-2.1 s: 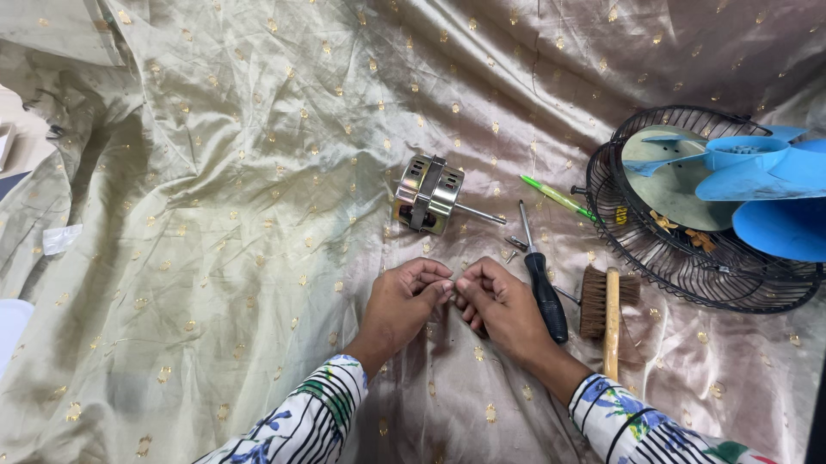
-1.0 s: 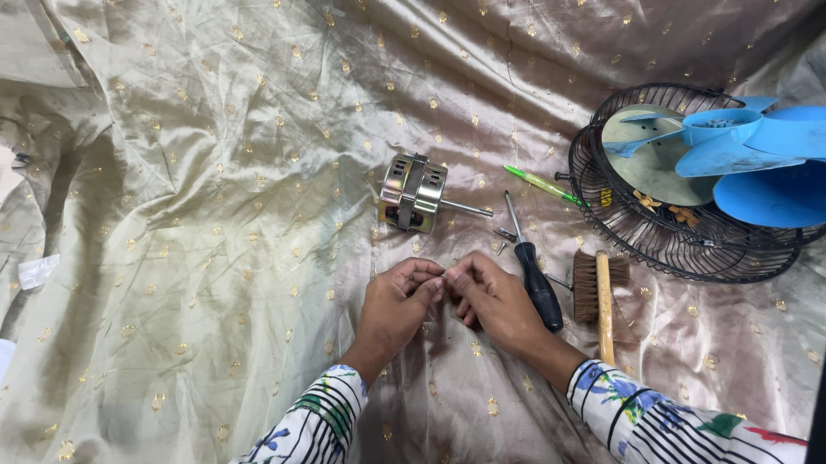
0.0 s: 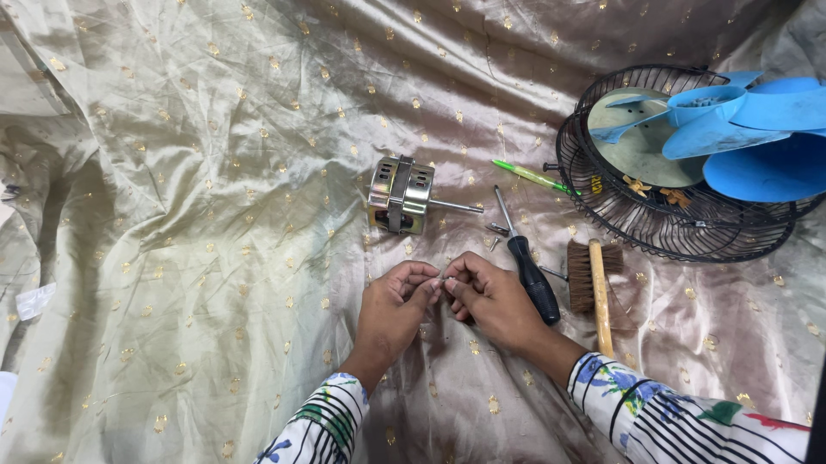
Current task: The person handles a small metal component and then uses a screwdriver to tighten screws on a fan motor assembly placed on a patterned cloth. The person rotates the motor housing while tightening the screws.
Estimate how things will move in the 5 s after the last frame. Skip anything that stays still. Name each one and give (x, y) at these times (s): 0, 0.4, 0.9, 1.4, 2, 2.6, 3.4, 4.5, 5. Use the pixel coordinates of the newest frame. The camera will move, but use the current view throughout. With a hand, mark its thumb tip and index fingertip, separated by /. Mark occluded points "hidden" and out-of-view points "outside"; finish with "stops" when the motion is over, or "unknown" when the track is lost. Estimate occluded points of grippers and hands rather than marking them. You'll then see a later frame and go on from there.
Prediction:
long thin metal bolt: (441, 280) (439, 280) (439, 279) (439, 279) (450, 270) (438, 280) (433, 284) (439, 273) (444, 256)
left hand: (435, 283)/(438, 276) (434, 283)/(437, 277) (433, 284)/(436, 279) (433, 283)/(437, 279) (433, 281)/(437, 279) (432, 282)/(436, 279) (440, 292)/(441, 281) (430, 277)/(436, 276) (445, 265)/(442, 249)
right hand: (446, 280)/(440, 281) (446, 279)/(443, 281) (445, 278)/(443, 288) (446, 276)/(442, 292) (448, 283)/(449, 270) (443, 280)/(442, 289) (448, 272)/(450, 295) (446, 271)/(446, 274) (460, 252)/(452, 265)

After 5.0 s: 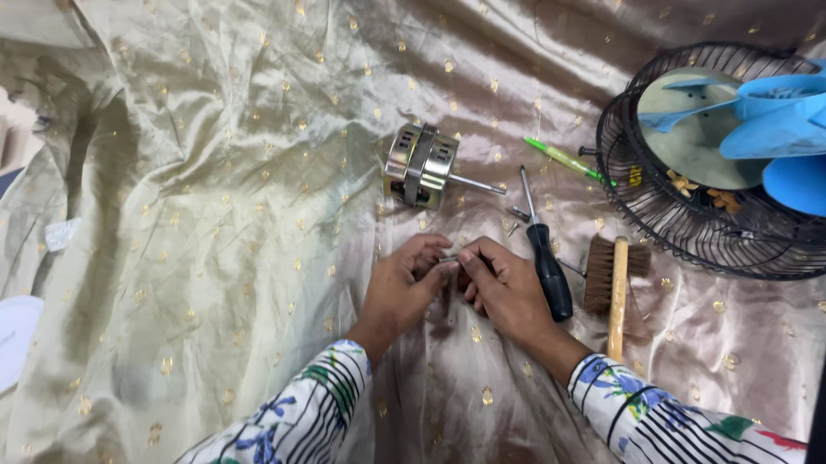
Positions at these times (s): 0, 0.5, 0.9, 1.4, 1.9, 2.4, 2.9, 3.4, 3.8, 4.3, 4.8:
long thin metal bolt: (448, 259) (457, 277) (446, 279) (455, 270) (442, 255) (440, 252) (429, 256) (440, 255) stops
left hand: (449, 268)/(446, 251) (446, 281)/(449, 275) (451, 285)/(451, 277) (449, 276)/(452, 269) (438, 260)/(443, 250) (431, 256)/(438, 252) (437, 269)/(436, 250) (439, 261)/(443, 248) (437, 256)/(437, 247) (437, 259)/(440, 247) (437, 262)/(439, 254)
right hand: (465, 256)/(456, 269) (467, 279)/(457, 280) (464, 277)/(456, 281) (464, 270)/(460, 267) (459, 249)/(456, 236) (459, 245)/(460, 239) (449, 251)/(444, 256) (451, 256)/(446, 253) (454, 242)/(451, 261) (459, 246)/(455, 254) (456, 246)/(459, 270)

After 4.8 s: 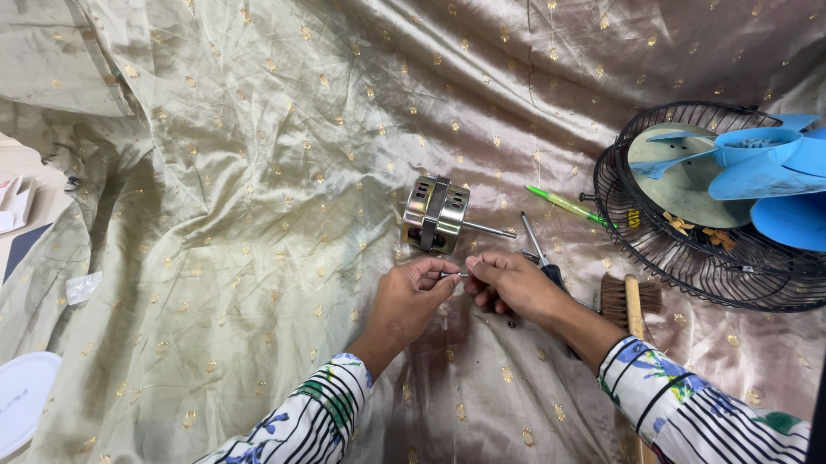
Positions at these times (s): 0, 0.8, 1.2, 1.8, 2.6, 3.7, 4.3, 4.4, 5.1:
right hand: (473, 266)/(476, 290) (468, 280)/(470, 282) (467, 270)/(464, 288) (470, 268)/(470, 291) (466, 282)/(466, 282) (472, 278)/(470, 284) (468, 273)/(468, 295) (469, 276)/(467, 292) (467, 292)/(465, 293)

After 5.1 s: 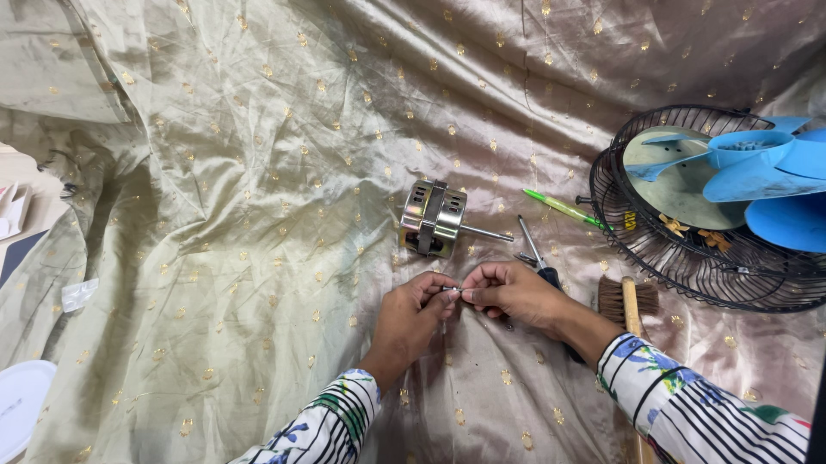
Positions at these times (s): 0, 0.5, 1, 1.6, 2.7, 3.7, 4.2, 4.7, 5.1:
left hand: (451, 296)/(454, 290) (450, 295)/(453, 288) (451, 296)/(455, 286) (451, 295)/(454, 286) (453, 294)/(455, 286) (453, 292)/(453, 284) (451, 269)/(454, 281) (455, 261)/(458, 269) (433, 219)/(440, 224)
right hand: (465, 295)/(463, 297) (467, 292)/(463, 297) (468, 290)/(466, 301) (467, 291)/(465, 300) (466, 285)/(472, 304) (468, 281)/(469, 299) (472, 273)/(472, 289) (476, 270)/(473, 272) (429, 287)/(452, 244)

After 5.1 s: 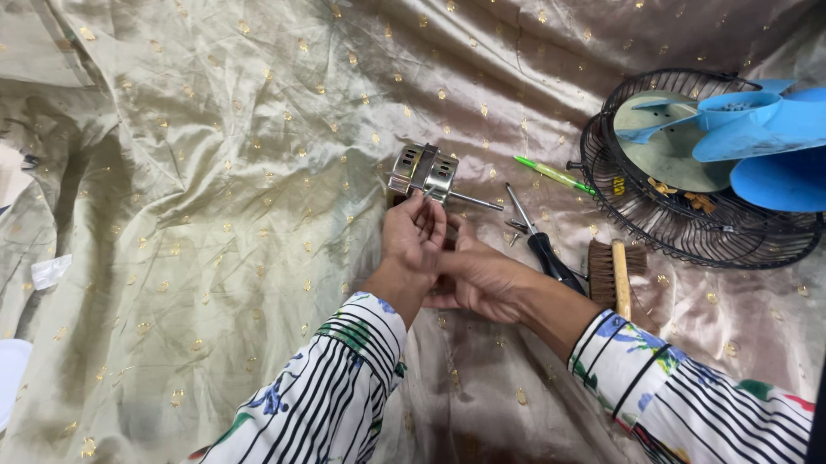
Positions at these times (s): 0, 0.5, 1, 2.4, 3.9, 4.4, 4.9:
left hand: (415, 190)/(423, 195) (405, 188)/(412, 198) (449, 230)/(451, 224) (454, 222)/(448, 221) (444, 225)/(446, 229) stops
right hand: (414, 256)/(436, 214) (395, 289)/(399, 216) (468, 215)/(471, 234) (467, 234)/(468, 234) (469, 225)/(465, 231) (466, 232)/(471, 245) (467, 231)/(467, 247)

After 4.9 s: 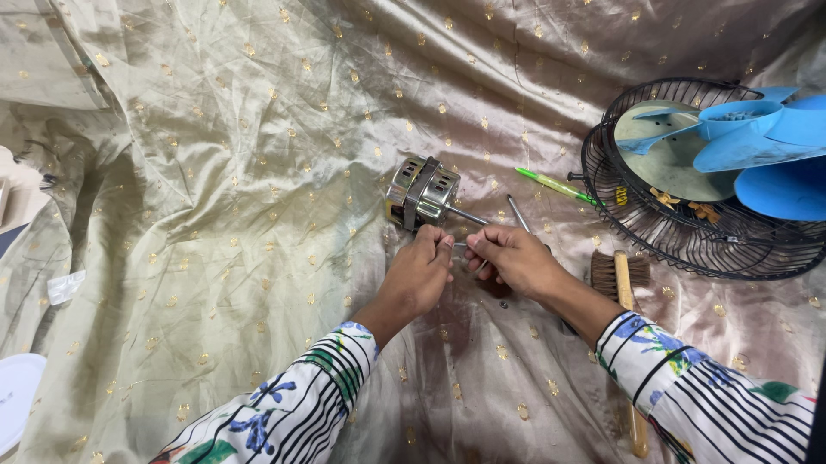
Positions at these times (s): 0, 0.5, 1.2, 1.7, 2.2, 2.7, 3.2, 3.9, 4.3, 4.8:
metal fan motor: (422, 193) (422, 193) (424, 190) (417, 185) (405, 189) stops
black-handled screwdriver: (542, 246) (542, 246) (542, 246) (538, 253) (504, 233) (496, 229) (495, 227) (497, 216) stops
long thin metal bolt: (460, 244) (467, 244) (521, 235) (516, 237) hidden hidden hidden hidden hidden hidden
left hand: (450, 238)/(443, 244) (458, 236)/(452, 242) (456, 219)/(421, 202) (450, 197)/(384, 166) (423, 196)/(376, 147) (436, 190)/(394, 147) (434, 194)/(395, 147) (430, 199)/(394, 149) stops
right hand: (470, 242)/(470, 258) (479, 242)/(476, 258) (518, 243)/(536, 227) (520, 264)/(550, 240) (486, 210)/(486, 227) (480, 218)/(475, 220) (484, 219)/(477, 221) (482, 228)/(504, 215) (491, 219)/(508, 205) (486, 241)/(498, 221)

